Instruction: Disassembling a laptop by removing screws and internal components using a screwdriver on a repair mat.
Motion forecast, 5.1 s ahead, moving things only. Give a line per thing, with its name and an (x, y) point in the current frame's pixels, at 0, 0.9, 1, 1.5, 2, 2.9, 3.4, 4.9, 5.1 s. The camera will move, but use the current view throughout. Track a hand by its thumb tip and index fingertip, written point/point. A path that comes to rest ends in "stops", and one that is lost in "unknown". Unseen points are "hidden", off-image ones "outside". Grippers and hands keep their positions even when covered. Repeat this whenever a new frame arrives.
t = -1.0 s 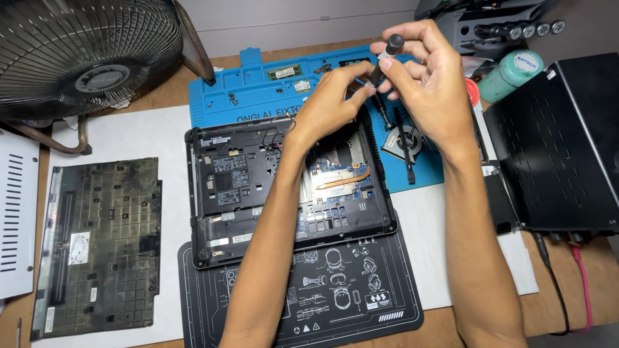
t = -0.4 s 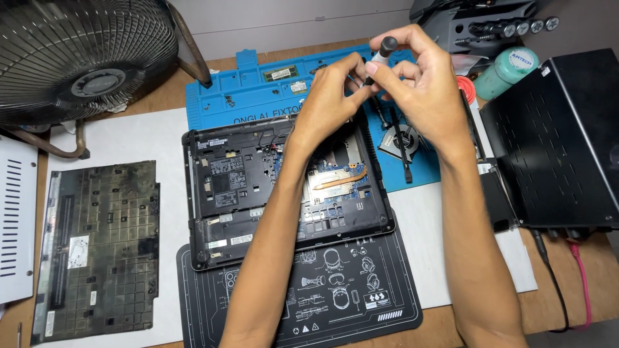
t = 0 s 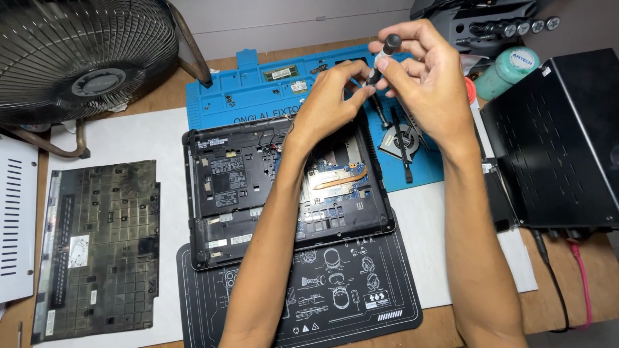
black and silver precision screwdriver: (380, 66) (374, 67) (374, 68) (381, 63) (386, 61) (268, 196) (262, 200) (255, 187) (268, 192)
left hand: (372, 89)/(373, 83) (379, 111)/(359, 90) (371, 114)/(358, 95) (349, 110)/(356, 98) (358, 112)/(354, 76) (258, 198)/(271, 177) (264, 203)/(275, 177) (263, 201)/(269, 203) (274, 211)/(270, 199)
right hand: (378, 57)/(381, 38) (375, 58)/(374, 43) (374, 60)/(372, 45) (382, 53)/(385, 35) (390, 49)/(398, 28) (277, 204)/(264, 183) (273, 204)/(259, 184) (260, 196)/(251, 175) (264, 199)/(293, 182)

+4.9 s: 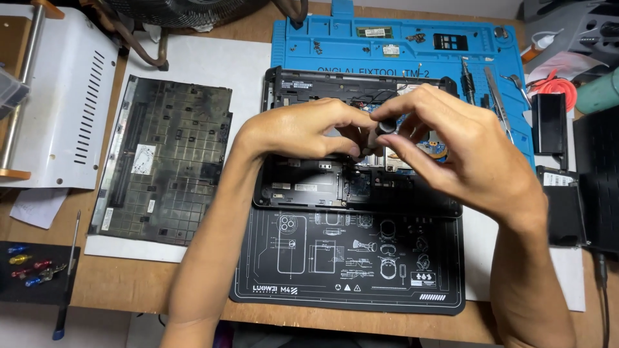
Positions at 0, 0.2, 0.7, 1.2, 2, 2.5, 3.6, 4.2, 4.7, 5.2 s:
black and silver precision screwdriver: (378, 133) (383, 143) (390, 141) (389, 138) (392, 140) (388, 136) (254, 21) (262, 16) (256, 12) (254, 11)
left hand: (361, 154)/(365, 158) (372, 167)/(372, 153) (379, 168)/(377, 153) (379, 164)/(371, 155) (386, 165)/(395, 148) (374, 164)/(376, 162) (262, 39)/(272, 21) (276, 37)/(270, 31) (276, 30)/outside (274, 26)/outside
right hand: (381, 144)/(378, 120) (376, 150)/(416, 139) (384, 149)/(406, 131) (377, 152)/(401, 127) (380, 145)/(388, 119) (380, 149)/(410, 132) (409, 123)/(424, 104) (415, 114)/(431, 103) (424, 110)/(442, 95) (433, 103)/(450, 89)

